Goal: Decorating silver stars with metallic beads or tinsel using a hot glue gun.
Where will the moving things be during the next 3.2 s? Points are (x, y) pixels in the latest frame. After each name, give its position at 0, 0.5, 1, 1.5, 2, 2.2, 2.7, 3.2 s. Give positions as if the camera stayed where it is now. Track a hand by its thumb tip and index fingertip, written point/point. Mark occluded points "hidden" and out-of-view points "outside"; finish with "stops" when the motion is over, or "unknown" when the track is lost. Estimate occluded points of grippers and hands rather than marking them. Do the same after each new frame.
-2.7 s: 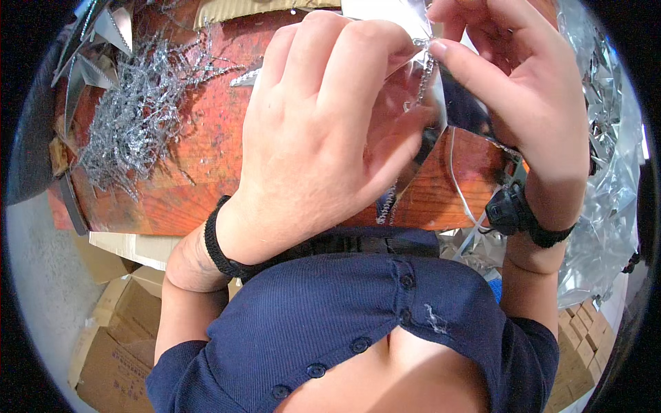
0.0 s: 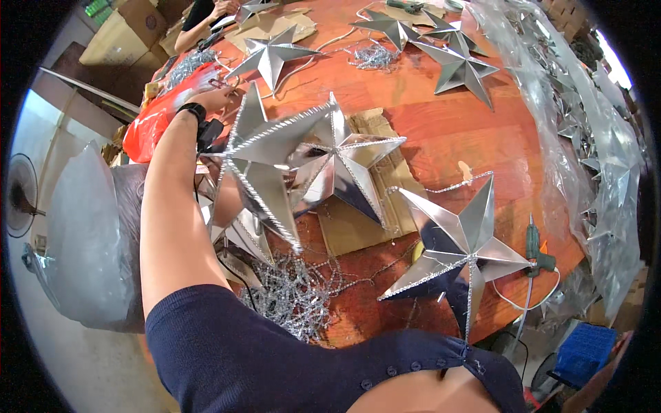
red-handled thread snips: hidden hidden (220, 29) (544, 219) (510, 252) (504, 250) stops
left hand: (232, 100)/(235, 93) (237, 99)/(240, 98) (220, 39)/(236, 43) (462, 265)/(499, 240) (453, 303)/(463, 284) (446, 281)/(457, 263) (453, 265)/(465, 250) (453, 273)/(463, 260)

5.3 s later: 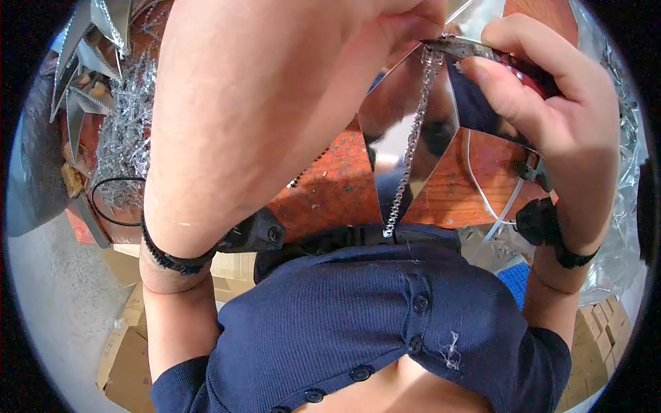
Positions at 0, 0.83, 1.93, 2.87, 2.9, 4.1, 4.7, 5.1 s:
silver star with bead trim: (429, 67) (426, 57) (461, 66) (463, 95) (464, 94) (470, 96) (475, 93) (463, 90)
red-handled thread snips: (491, 57) (490, 51) (537, 111) (499, 124) (501, 123) (497, 124) (497, 117) (491, 114)
left hand: (369, 90)/(393, 74) (357, 78)/(378, 62) (379, 80)/(432, 70) (426, 64)/(461, 61) (424, 64)/(459, 61) (431, 56)/(453, 51) (456, 65)/(463, 49) (441, 64)/(437, 48)
right hand: (479, 72)/(489, 65) (487, 69)/(490, 65) (543, 132)/(526, 121) (496, 142)/(513, 109) (490, 141)/(508, 106) (492, 138)/(503, 88) (509, 143)/(518, 103) (489, 141)/(491, 96)

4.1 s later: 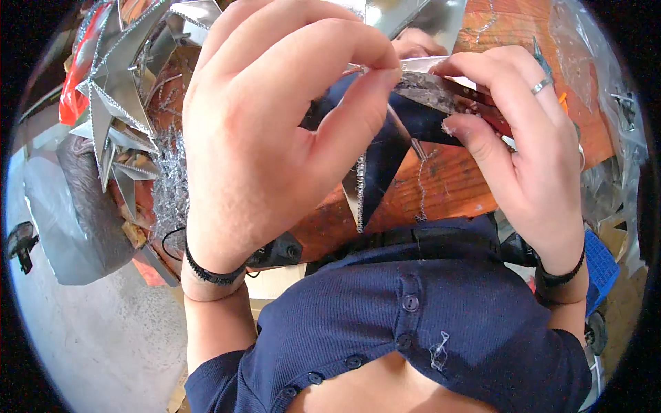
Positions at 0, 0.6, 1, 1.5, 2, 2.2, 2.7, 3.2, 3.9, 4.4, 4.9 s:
silver star with bead trim: (398, 93) (388, 90) (392, 88) (382, 87) (384, 89) (386, 90) (387, 78) (392, 49) (377, 80) (397, 104) (421, 120)
red-handled thread snips: (463, 99) (454, 93) (448, 93) (443, 93) (465, 103) (466, 101) (533, 15) outside (536, 108) (458, 111) (488, 171)
left hand: (360, 71)/(372, 58) (376, 71)/(373, 55) (373, 73)/(364, 60) (358, 69)/(349, 58) (382, 86)/(355, 65) (387, 91)/(352, 67) (392, 95)/(333, 64) (329, 164)/(305, 124) (305, 167)/(294, 166) (397, 228)/(386, 202) (386, 223)/(380, 217)
right hand: (465, 115)/(454, 61) (478, 114)/(470, 69) (456, 120)/(441, 76) (471, 108)/(458, 70) (464, 107)/(465, 76) (467, 112)/(462, 81) (520, 35)/(497, 21) (489, 6)/(482, 8) (543, 120)/(514, 115) (458, 134)/(454, 103) (475, 184)/(494, 160)

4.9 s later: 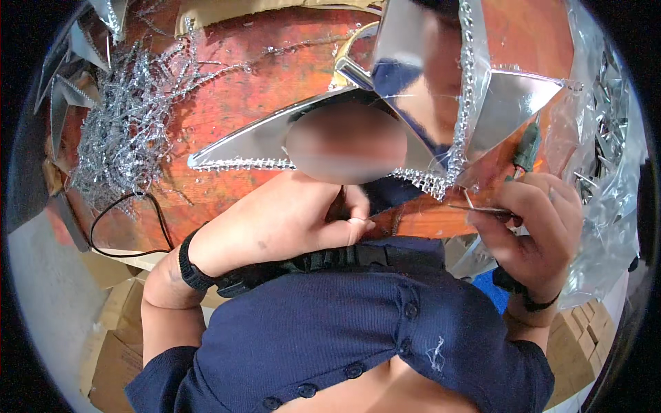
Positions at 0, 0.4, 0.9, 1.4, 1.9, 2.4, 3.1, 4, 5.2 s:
silver star with bead trim: (429, 139) (427, 146) (421, 147) (418, 134) stops
red-handled thread snips: (491, 211) (471, 206) (466, 212) (465, 200) (472, 196) (466, 188) stops
right hand: (472, 218)/(501, 204) (444, 220)/(481, 198) (437, 221)/(479, 207) (429, 204)/(472, 195) (455, 198)/(491, 189) (453, 193)/(484, 179) (451, 194)/(482, 174) (456, 203)/(468, 188) (461, 205)/(486, 186)

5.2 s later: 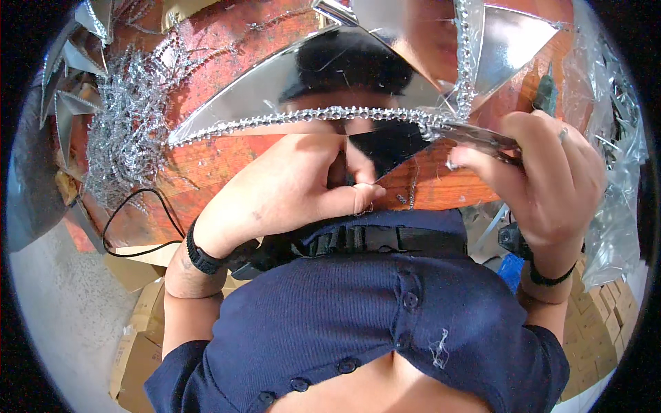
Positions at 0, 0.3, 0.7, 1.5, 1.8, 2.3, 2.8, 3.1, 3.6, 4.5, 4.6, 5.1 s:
silver star with bead trim: (426, 93) (429, 107) (431, 121) (431, 131) (430, 118) (442, 122) (442, 122) (442, 122) (442, 122) (420, 15) (376, 0) (393, 11)
red-handled thread snips: (480, 138) (584, 149) (549, 102) (519, 87) (522, 74) hidden hidden hidden hidden hidden hidden hidden
left hand: (371, 197)/(355, 189) (363, 215)/(353, 193) (377, 241)/(369, 203) (345, 180)/(388, 198) (77, 271)/(66, 287) (187, 152)/(168, 152) (203, 135)/(189, 130) (211, 145)/(197, 132) (231, 134)/(195, 105) (334, 166)/(310, 106) (329, 176)/(304, 108) (331, 183)/(333, 104)
right hand: (480, 164)/(504, 137) (524, 149)/(554, 128) (515, 100)/(520, 73) (488, 91)/(502, 54) (493, 81)/(507, 49) unknown

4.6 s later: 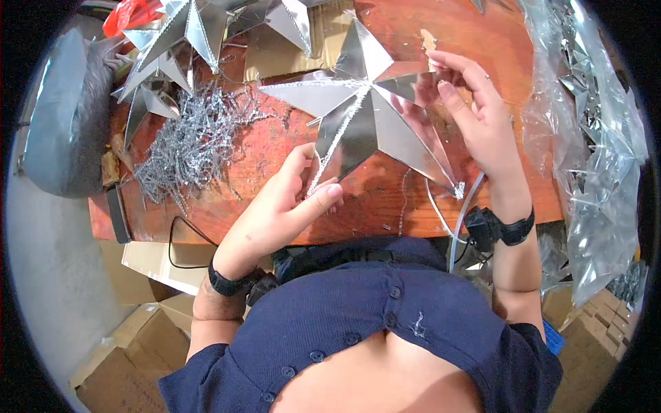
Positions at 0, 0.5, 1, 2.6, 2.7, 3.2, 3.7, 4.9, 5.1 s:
silver star with bead trim: (369, 91) (374, 96) (370, 96) (524, 57) (544, 69) (567, 106) (594, 114) (592, 121) (580, 122)
yellowish tape roll: (367, 100) (367, 100) (367, 100) (367, 100) (367, 100) (367, 100) (367, 100) (374, 118) (398, 137)
silver bead trim strand: (312, 103) (312, 103) (312, 103) (312, 103) (312, 103) (349, 85) (358, 84) (319, 106) (328, 106)
left hand: (340, 187)/(328, 151) (340, 190)/(346, 152) (337, 193)/(345, 156) outside/(385, 22) (324, 21)/(331, 22) (336, 77)/(341, 83) (355, 121)/(357, 102) (298, 94)/(300, 103) (132, 60)/(154, 67)
right hand: (441, 87)/(434, 58) (413, 89)/(399, 63) (395, 107)/(391, 70) (534, 131)/(523, 77) (548, 114)/(550, 78) (562, 149)/(557, 130) (581, 176)/(566, 174) (580, 176)/(564, 184) (572, 174)/(558, 168)

